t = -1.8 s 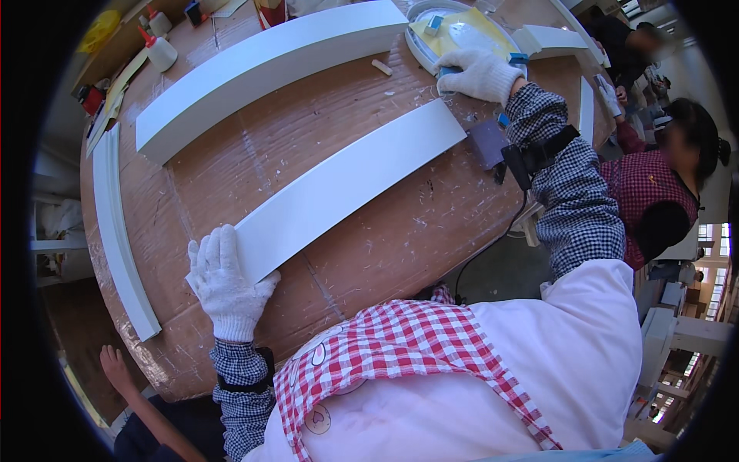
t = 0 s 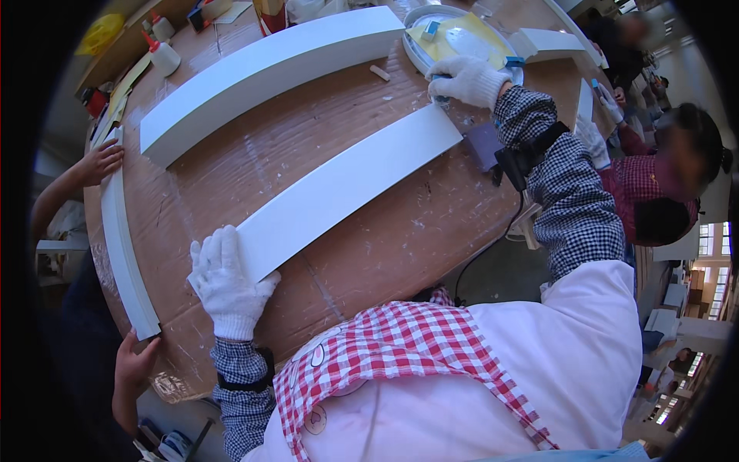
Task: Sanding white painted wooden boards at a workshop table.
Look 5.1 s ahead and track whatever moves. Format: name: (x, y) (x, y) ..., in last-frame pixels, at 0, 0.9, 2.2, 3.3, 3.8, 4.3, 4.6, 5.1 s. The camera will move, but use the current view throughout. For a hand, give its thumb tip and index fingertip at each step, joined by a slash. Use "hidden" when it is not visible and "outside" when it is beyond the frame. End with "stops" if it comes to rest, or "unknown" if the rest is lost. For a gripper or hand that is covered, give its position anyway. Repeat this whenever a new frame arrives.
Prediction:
small blue sponge block: (440, 88) (446, 87) (493, 45) (446, 85) (447, 84) (471, 66) stops
white painted board: (342, 185) (343, 188) (342, 188) (344, 186) (344, 185) (345, 184) (346, 186) (317, 200)
left hand: (264, 277)/(225, 230) (264, 277)/(225, 230) (264, 280)/(226, 232) (263, 279)/(227, 233) (262, 278)/(226, 233) (263, 277)/(227, 231) (264, 277)/(227, 232) (278, 270)/(237, 225)
right hand: (431, 87)/(429, 82) (445, 93)/(441, 75) (488, 49)/(495, 31) (453, 80)/(438, 64) (448, 86)/(434, 72) (468, 68)/(468, 49) (444, 116)/(442, 80) (489, 124)/(498, 140)

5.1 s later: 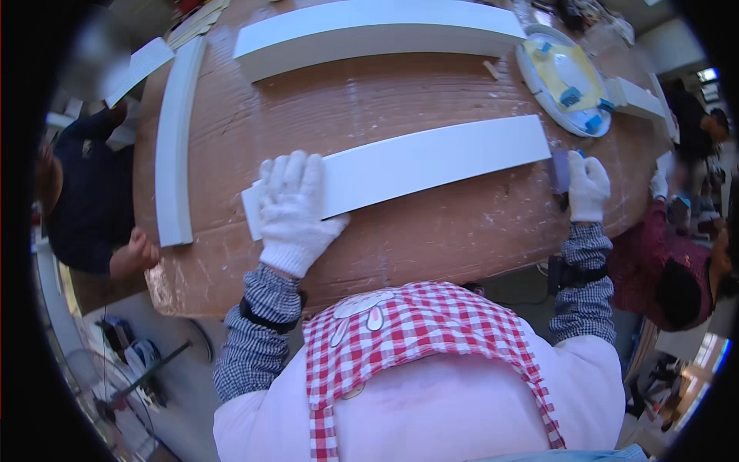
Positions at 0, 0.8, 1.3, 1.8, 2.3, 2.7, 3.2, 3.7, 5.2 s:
purple sanding block: (561, 171) (561, 171) (562, 167) (591, 149) (316, 198) (365, 143) (297, 178) (309, 187) (436, 171)
white painted board: (404, 164) (400, 164) (422, 158) (443, 136) (415, 163) (401, 173) (407, 162) (397, 172) (410, 168)
left hand: (339, 218)/(316, 160) (250, 254)/(206, 229) (318, 219)/(304, 150) (315, 193)/(318, 154) (310, 240)/(301, 219) (302, 243)/(244, 196) (290, 237)/(227, 195) (303, 241)/(260, 191) (337, 225)/(319, 178)
right hand: (572, 153)/(574, 170) (287, 273)/(267, 211) (562, 174)/(591, 154) (573, 159)/(601, 140) (343, 218)/(329, 179) (371, 166)/(371, 126) (313, 203)/(293, 173) (328, 214)/(305, 182) (451, 195)/(453, 155)

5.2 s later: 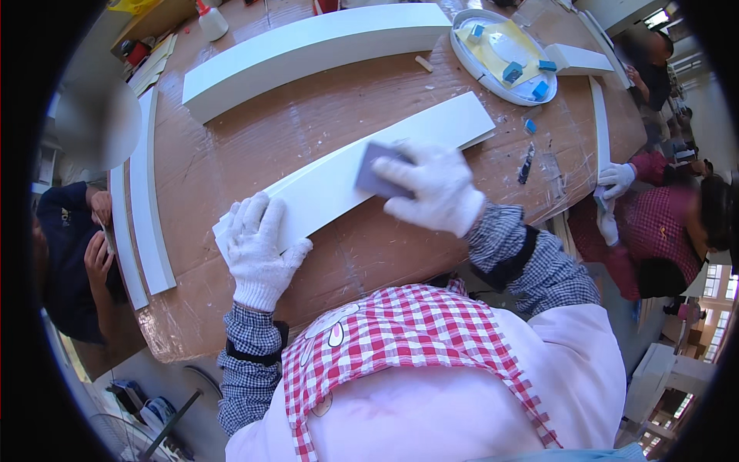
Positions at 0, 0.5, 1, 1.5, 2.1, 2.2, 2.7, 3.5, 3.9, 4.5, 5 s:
small blue sponge block: (512, 73) (512, 73) (512, 73) (512, 73) (512, 73) (512, 73) (512, 73) (512, 73) (511, 72) (485, 87) (481, 88)
purple sanding block: (383, 171) (499, 145) (463, 155) (423, 128) (263, 232) (250, 200) (446, 126) (518, 111) (510, 130) stops
white painted board: (360, 173) (341, 135) (139, 160) (142, 193) stops
white painted board: (331, 182) (331, 182) (331, 182) (331, 182) (331, 182) (331, 182) (331, 182) (331, 182) (359, 167) (369, 165) (368, 167)
left hand: (302, 241)/(276, 200) (270, 239)/(240, 190) (160, 217)/(128, 214) (223, 257)/(205, 234) (250, 263)/(234, 254) (250, 262)/(233, 253) (224, 261)/(201, 247) (212, 252)/(195, 233) (297, 238)/(282, 211) stops
right hand: (402, 190)/(396, 152) (496, 164)/(513, 137) (461, 176)/(477, 144) (424, 147)/(436, 108) (280, 244)/(254, 218) (269, 220)/(250, 190) (449, 146)/(462, 113) (516, 118)/(532, 101) (515, 66)/(537, 61) (484, 92)/(485, 73) (482, 88)/(481, 72)

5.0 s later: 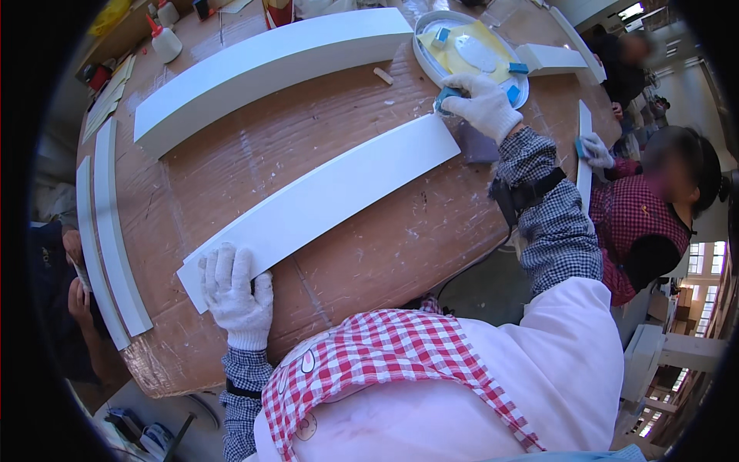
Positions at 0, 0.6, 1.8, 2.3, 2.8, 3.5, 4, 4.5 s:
small blue sponge block: (446, 99) (439, 102) (196, 320) (203, 300) (187, 303) (316, 273) (459, 96) (449, 92)
white painted board: (326, 199) (322, 201) (264, 235) (277, 222) (277, 222) (330, 193) (328, 188) (333, 188)
left hand: (261, 273)/(243, 252) (261, 273)/(244, 252) (190, 326)/(184, 317) (198, 305)/(191, 302) (178, 318)/(170, 306) (302, 286)/(285, 241) (269, 270)/(235, 219) (269, 272)/(237, 223)
right hand: (447, 99)/(446, 81) (445, 87)/(439, 92) (251, 235)/(254, 248) (286, 167)/(273, 182) (273, 193)/(267, 204) (319, 276)/(302, 253) (461, 102)/(462, 77) (445, 102)/(446, 79)

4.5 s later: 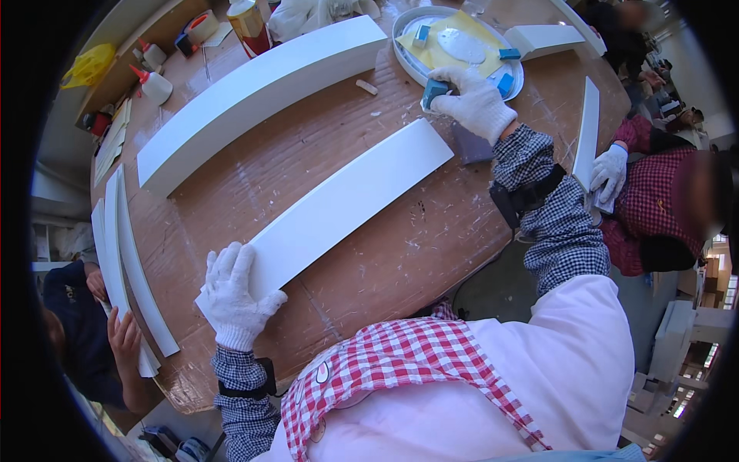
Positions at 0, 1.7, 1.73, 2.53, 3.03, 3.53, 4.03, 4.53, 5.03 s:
small blue sponge block: (435, 94) (462, 146) (440, 171) (371, 124) (374, 128) (343, 143) (310, 183) (495, 116) (437, 147)
white painted board: (331, 208) (340, 198) (340, 206) (297, 247) (298, 240) (298, 240) (322, 221) (329, 208) (143, 211)
left hand: (280, 293)/(245, 251) (265, 289)/(246, 255) (271, 292)/(257, 261) (381, 260)/(342, 202) (226, 294)/(180, 283) (234, 327)/(193, 323) (254, 311)/(210, 297) (262, 300)/(232, 254) (189, 306)/(149, 295)
right hand: (433, 104)/(431, 80) (464, 136)/(433, 124) (452, 156)/(411, 149) (393, 113)/(363, 119) (390, 116)/(367, 125) (363, 127)/(335, 140) (326, 161)/(304, 178) (523, 121)/(496, 111) (460, 139)/(425, 133)

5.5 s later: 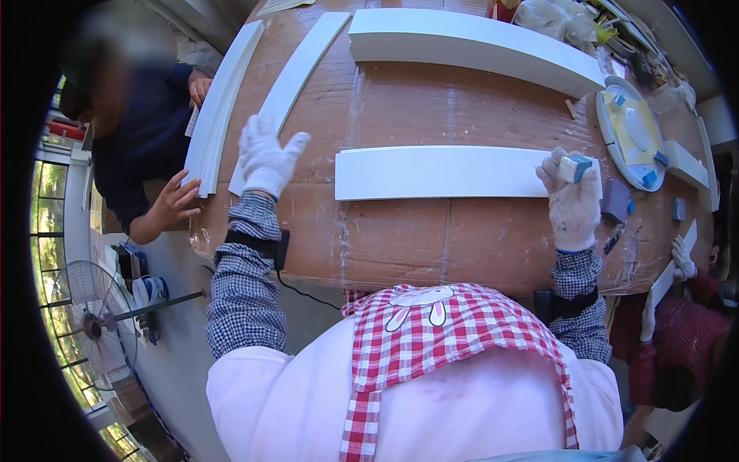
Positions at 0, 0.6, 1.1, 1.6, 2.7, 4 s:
small blue sponge block: (575, 169) (562, 158) (440, 149) (628, 159) (606, 151) (635, 191)
white painted board: (460, 172) (466, 172) (489, 167) (488, 172) (487, 174) (509, 173)
left hand: (303, 139)/(266, 112) (390, 185)/(356, 141) (382, 195)/(365, 154) (422, 197)/(418, 146) (431, 202)/(424, 151) (412, 172)/(417, 121)
right hand: (594, 171)/(570, 153) (579, 156)/(560, 148) (459, 135)/(433, 137) (631, 155)/(630, 147) (604, 152)/(608, 140) (643, 194)/(641, 181)

